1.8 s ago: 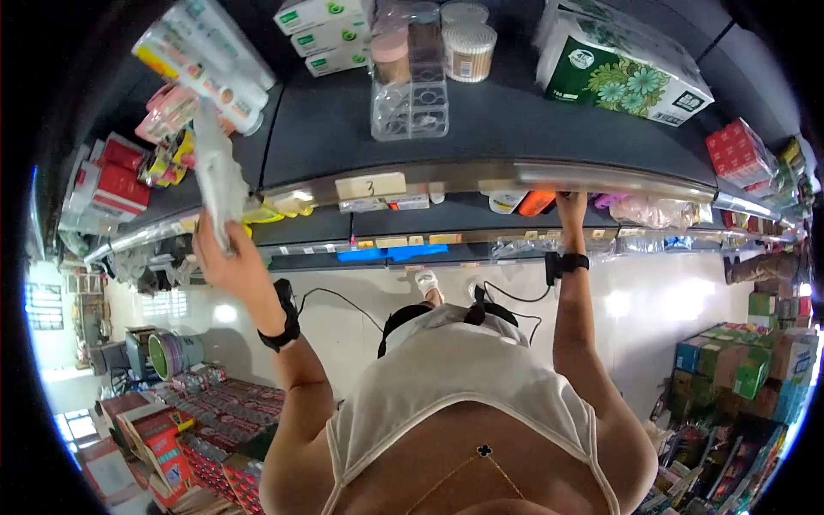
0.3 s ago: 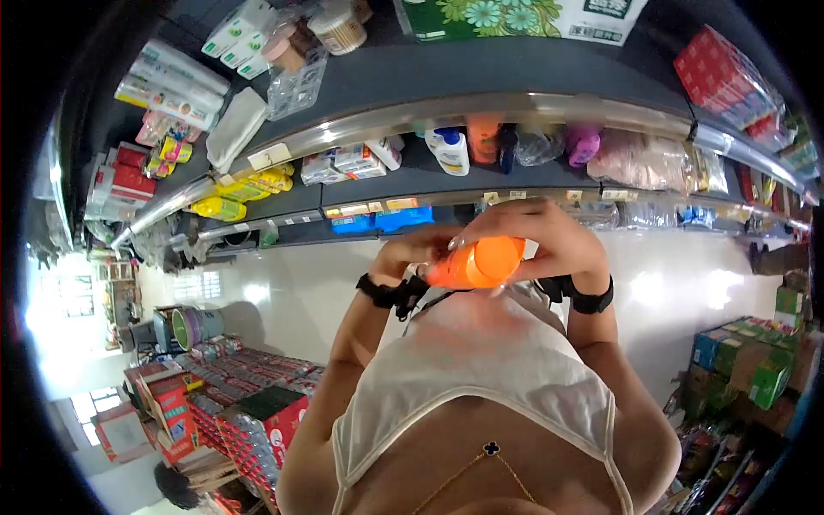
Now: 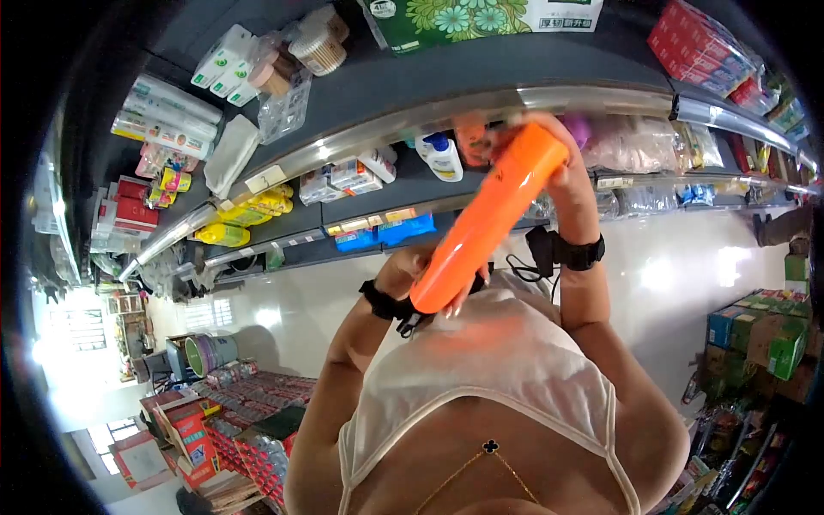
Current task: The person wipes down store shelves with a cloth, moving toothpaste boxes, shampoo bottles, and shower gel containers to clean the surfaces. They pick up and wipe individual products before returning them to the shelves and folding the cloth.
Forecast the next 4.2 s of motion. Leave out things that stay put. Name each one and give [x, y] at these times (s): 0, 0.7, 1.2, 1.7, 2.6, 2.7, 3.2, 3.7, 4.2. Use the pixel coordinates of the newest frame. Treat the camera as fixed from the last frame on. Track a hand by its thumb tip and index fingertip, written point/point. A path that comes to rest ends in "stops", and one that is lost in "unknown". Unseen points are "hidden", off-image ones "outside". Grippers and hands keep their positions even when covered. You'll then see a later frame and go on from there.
orange shampoo bottle: [489, 216] [491, 266] [505, 395] [491, 409] [479, 406] [487, 400] [463, 246] [451, 253] [470, 208]
left hand: [421, 261]/[478, 273] [457, 313]/[439, 269] [442, 356]/[435, 305] [445, 358]/[443, 320] [442, 382]/[433, 326] [438, 377]/[425, 320] [444, 316]/[425, 272] [416, 291]/[431, 264] [409, 242]/[417, 236]
right hand: [555, 178]/[511, 115] [537, 170]/[528, 195] [568, 236]/[505, 251] [603, 286]/[532, 272] [507, 188]/[478, 158] [517, 183]/[484, 153] [473, 233]/[472, 178] [489, 233]/[473, 176] [467, 216]/[471, 186]

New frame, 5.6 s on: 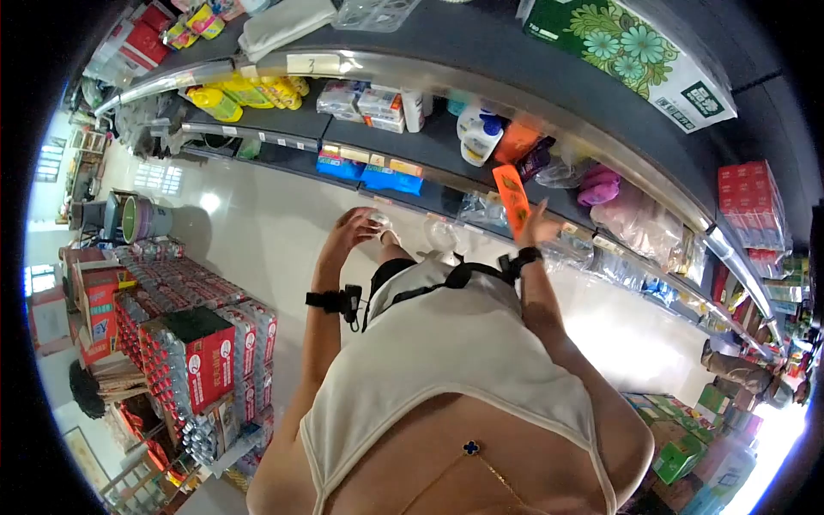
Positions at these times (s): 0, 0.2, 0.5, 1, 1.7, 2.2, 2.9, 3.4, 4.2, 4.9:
orange shampoo bottle: [512, 200] [492, 208] [490, 209] [496, 214] [480, 184] [514, 166] [524, 159] [519, 153] stops
dark blue Clear shampoo bottle: [536, 158] [536, 158] [536, 158] [536, 158] [536, 158] [536, 158] [536, 158] [536, 169] [539, 234] [528, 256]
left hand: [364, 215]/[375, 211] [363, 221]/[379, 219] [378, 230]/[389, 234] [466, 217]/[485, 197] [462, 193]/[468, 175] [506, 161]/[507, 154] [537, 147]/[535, 141] [487, 199]/[509, 170] [522, 260]/[530, 226] [518, 273]/[521, 241]
right hand: [533, 197]/[557, 205] [525, 214]/[506, 203] [521, 214]/[504, 202] [521, 214]/[500, 197] [510, 244]/[502, 242] [533, 288]/[525, 288] [544, 202]/[547, 200] [538, 161]/[552, 152] [565, 233]/[582, 210] [588, 233]/[581, 243]

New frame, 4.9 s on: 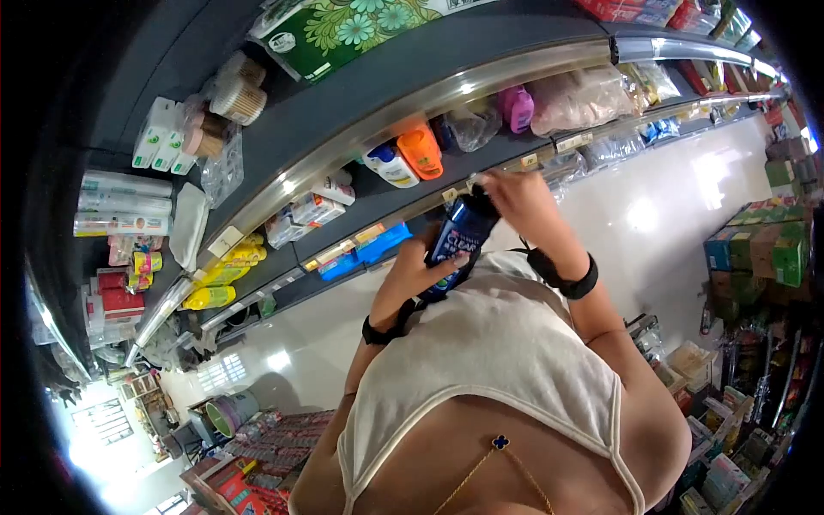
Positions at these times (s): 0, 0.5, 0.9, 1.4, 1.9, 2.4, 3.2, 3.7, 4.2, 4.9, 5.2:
dark blue Clear shampoo bottle: [457, 242] [431, 257] [477, 454] [476, 463] [457, 278] [440, 259] [446, 288] [440, 283] [443, 290] [446, 283] [426, 271]
left hand: [464, 261]/[452, 231] [428, 315]/[397, 241] [445, 434]/[449, 372] [436, 460]/[450, 389] [459, 340]/[428, 272] [455, 286]/[437, 251] [463, 328]/[442, 264] [460, 315]/[445, 275] [461, 311]/[447, 278] [460, 308]/[439, 272] [444, 294]/[415, 271]
right hand: [479, 181]/[489, 190] [452, 225]/[450, 240] [443, 266]/[446, 266] [444, 271]/[445, 269] [463, 228]/[426, 228] [456, 235]/[439, 167] [465, 307]/[414, 212] [452, 285]/[417, 218] [447, 256]/[425, 246] [457, 284]/[421, 223] [427, 274]/[391, 227]

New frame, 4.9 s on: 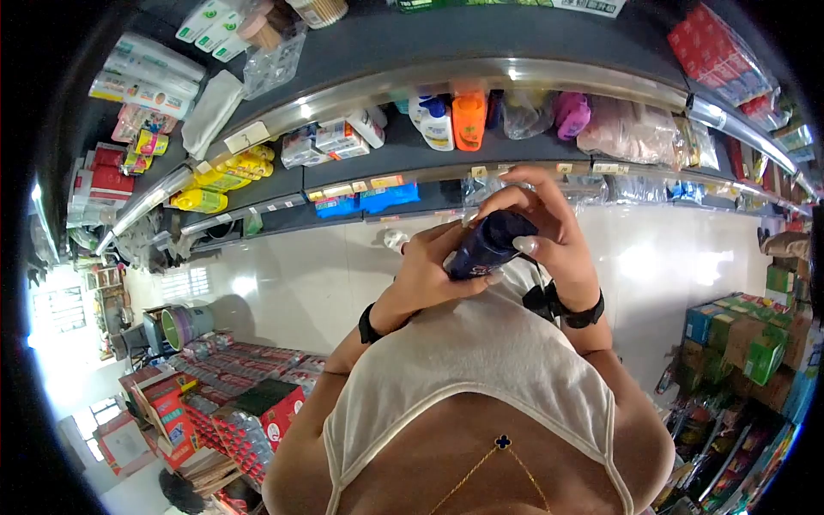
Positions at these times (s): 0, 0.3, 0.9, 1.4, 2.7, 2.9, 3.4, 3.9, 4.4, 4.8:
white cleaning cloth: [211, 113] [211, 113] [211, 113] [189, 146] [282, 278] [303, 254] [773, 429] [374, 44] stops
dark blue Clear shampoo bottle: [487, 247] [467, 229] [276, 271] [250, 304] [304, 313] [303, 308] [326, 284] [330, 281] [352, 294] [400, 275]
left hand: [488, 278]/[478, 235] [476, 259]/[453, 226] [308, 269]/[301, 253] [259, 307]/[253, 295] [312, 317]/[300, 290] [312, 325]/[302, 286] [334, 304]/[329, 286] [340, 304]/[330, 274] [367, 302]/[370, 269] [402, 284]/[409, 256]
right hand: [518, 248]/[500, 175] [487, 229]/[458, 170] [231, 249]/[225, 226] [194, 160]/[184, 150] [297, 297]/[269, 282] [314, 273]/[292, 251] [640, 414]/[665, 368] [342, 253]/[316, 224] [345, 315]/[333, 263] [400, 292]/[395, 257]

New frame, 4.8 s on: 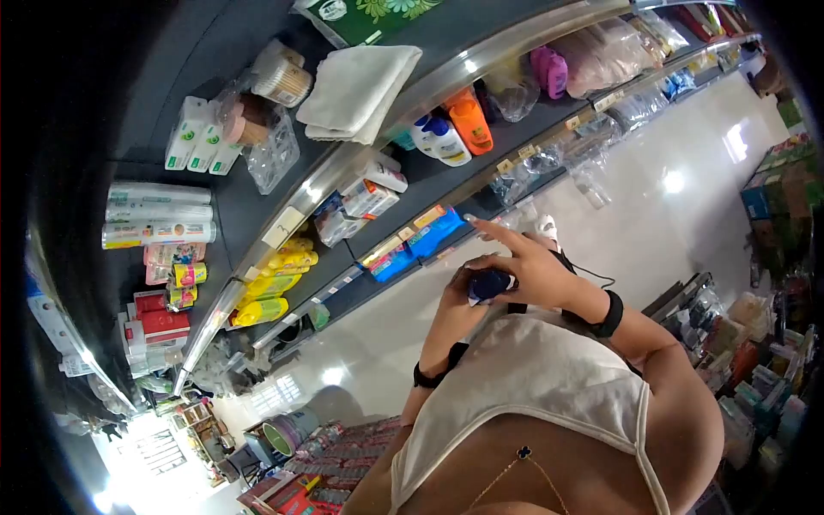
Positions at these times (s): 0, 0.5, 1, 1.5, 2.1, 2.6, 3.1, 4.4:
white cleaning cloth: [357, 91] [357, 91] [357, 91] [357, 91] [357, 80] [357, 91] [477, 16] [239, 281]
dark blue Clear shampoo bottle: [488, 285] [512, 162] [497, 113] [494, 114] [493, 113] [492, 114] hidden hidden
left hand: [493, 293]/[487, 264] [498, 204]/[496, 202] [488, 200]/[482, 198] [469, 187]/[450, 174] [382, 93]/[348, 72] [373, 127]/[354, 94] [489, 60]/[484, 33] [247, 328]/[229, 318]
right hand: [496, 299]/[477, 268] [525, 170]/[514, 143] [499, 120]/[486, 97] [497, 116]/[487, 96] [495, 123]/[486, 109] [519, 120]/[514, 112] [522, 51]/[481, 4] [251, 302]/[229, 311]

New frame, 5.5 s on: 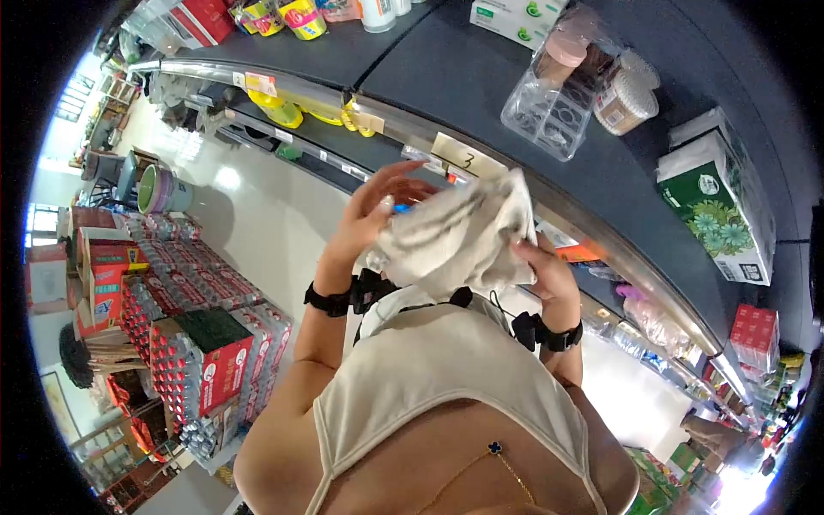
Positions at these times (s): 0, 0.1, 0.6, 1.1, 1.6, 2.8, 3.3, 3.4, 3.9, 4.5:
white cleaning cloth: [457, 236] [462, 226] [462, 206] [488, 120] [295, 53] [151, 135] [143, 146] [142, 146] [133, 161] [133, 121]
left hand: [398, 209]/[424, 167] [386, 207]/[410, 163] [404, 243]/[414, 193] [148, 218]/[141, 199] [65, 269]/[63, 256] unknown
right hand: [512, 236]/[499, 227] [524, 228]/[502, 226] [491, 213]/[471, 206] [442, 175]/[456, 161] [249, 95]/[231, 82] [123, 132]/[123, 126] [118, 161]/[117, 163] [119, 162]/[119, 164] [114, 153]/[114, 154] [120, 106]/[119, 105]

